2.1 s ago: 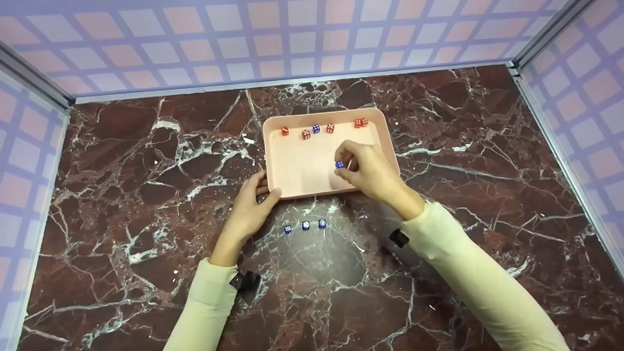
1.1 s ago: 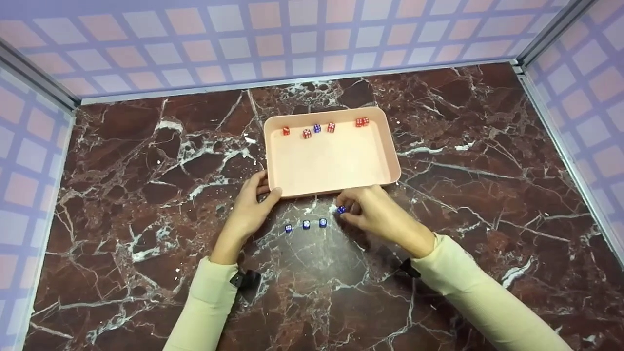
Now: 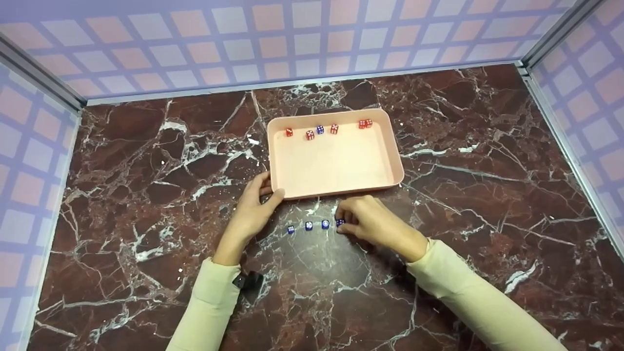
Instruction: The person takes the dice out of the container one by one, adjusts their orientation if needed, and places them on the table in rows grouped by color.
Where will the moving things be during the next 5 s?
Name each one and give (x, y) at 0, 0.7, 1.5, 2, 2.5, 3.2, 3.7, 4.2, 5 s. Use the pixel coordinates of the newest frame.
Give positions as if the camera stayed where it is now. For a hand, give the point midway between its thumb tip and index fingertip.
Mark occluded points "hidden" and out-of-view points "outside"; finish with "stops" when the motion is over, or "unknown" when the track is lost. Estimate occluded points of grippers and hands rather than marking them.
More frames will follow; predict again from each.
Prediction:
blue die: (320, 130) (320, 130) (320, 130) (320, 130) (320, 130) (320, 130) (319, 129) (327, 143) (351, 166)
right hand: (333, 222) (334, 223) (333, 221) (330, 181) (326, 144) (320, 129) (318, 127) (325, 140) (348, 165)

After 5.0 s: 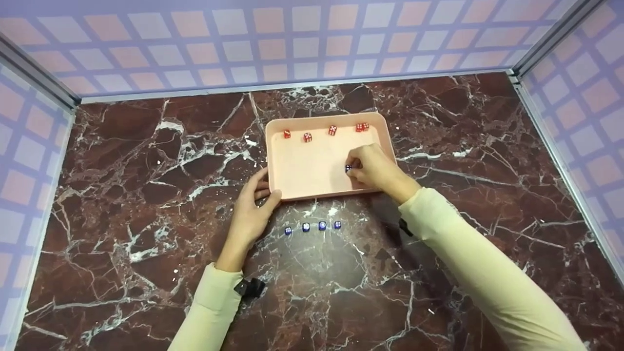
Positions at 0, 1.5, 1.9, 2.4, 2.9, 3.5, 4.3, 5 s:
blue die: (348, 169) (359, 200) (355, 215) (353, 221) stops
right hand: (346, 167) (355, 199) (352, 214) (349, 220) (346, 219) (335, 194) (313, 147) (308, 137)

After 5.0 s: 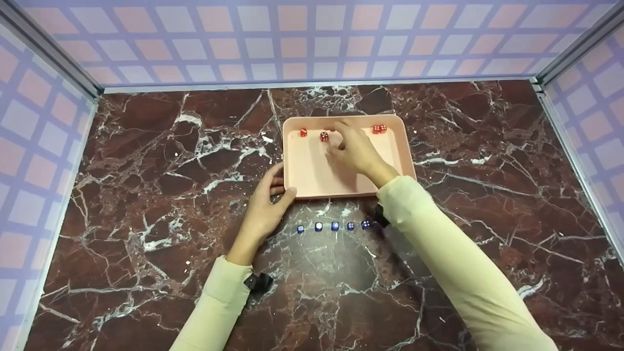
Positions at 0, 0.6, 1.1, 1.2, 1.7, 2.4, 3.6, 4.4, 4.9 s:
red die: (324, 137) (324, 137) (325, 144) (325, 148) (331, 164) (349, 176) (324, 221) (302, 248) (302, 248)
right hand: (325, 136) (322, 135) (321, 144) (321, 146) (326, 162) (341, 174) (318, 218) (296, 245) (295, 246)

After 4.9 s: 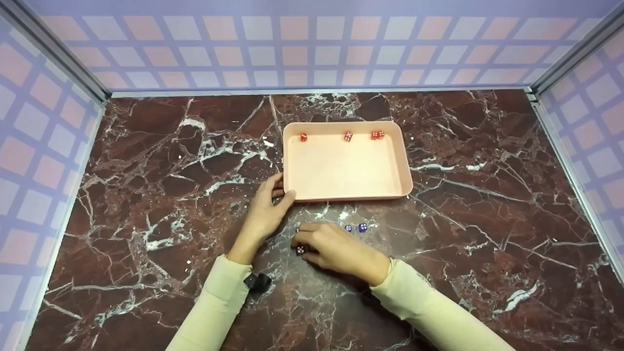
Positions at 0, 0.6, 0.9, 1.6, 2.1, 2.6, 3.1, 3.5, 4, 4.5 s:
red die: (347, 137) (347, 137) (347, 137) (347, 137) (346, 138) (346, 143) (345, 157) (339, 168) (338, 169) (334, 177)
right hand: (293, 247) (321, 196) (336, 173) (342, 143) (341, 136) (341, 142) (341, 155) (335, 167) (333, 169) (326, 173)

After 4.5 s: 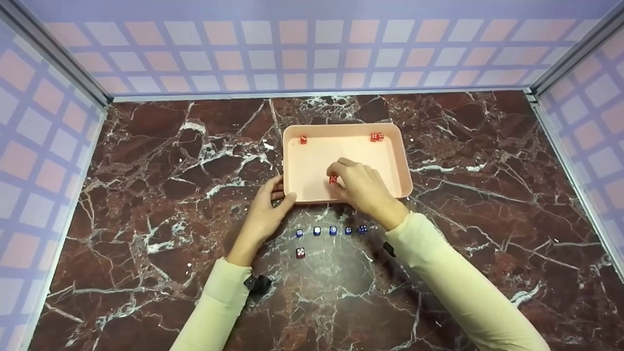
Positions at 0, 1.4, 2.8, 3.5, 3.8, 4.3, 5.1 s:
red die: (333, 179) (318, 247) stops
right hand: (326, 175) (312, 244) (318, 231) (350, 176) (363, 160) (368, 143) (369, 134)

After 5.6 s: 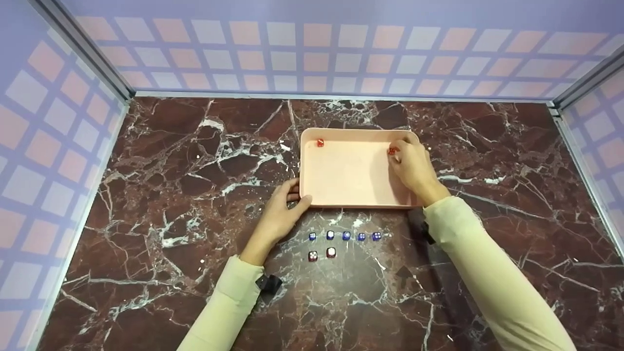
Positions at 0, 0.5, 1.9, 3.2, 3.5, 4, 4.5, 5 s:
red die: (391, 151) (388, 164) (364, 228) (349, 251) stops
right hand: (388, 149) (386, 160) (358, 223) (342, 244) (348, 227) (381, 177) (385, 159) (388, 151)

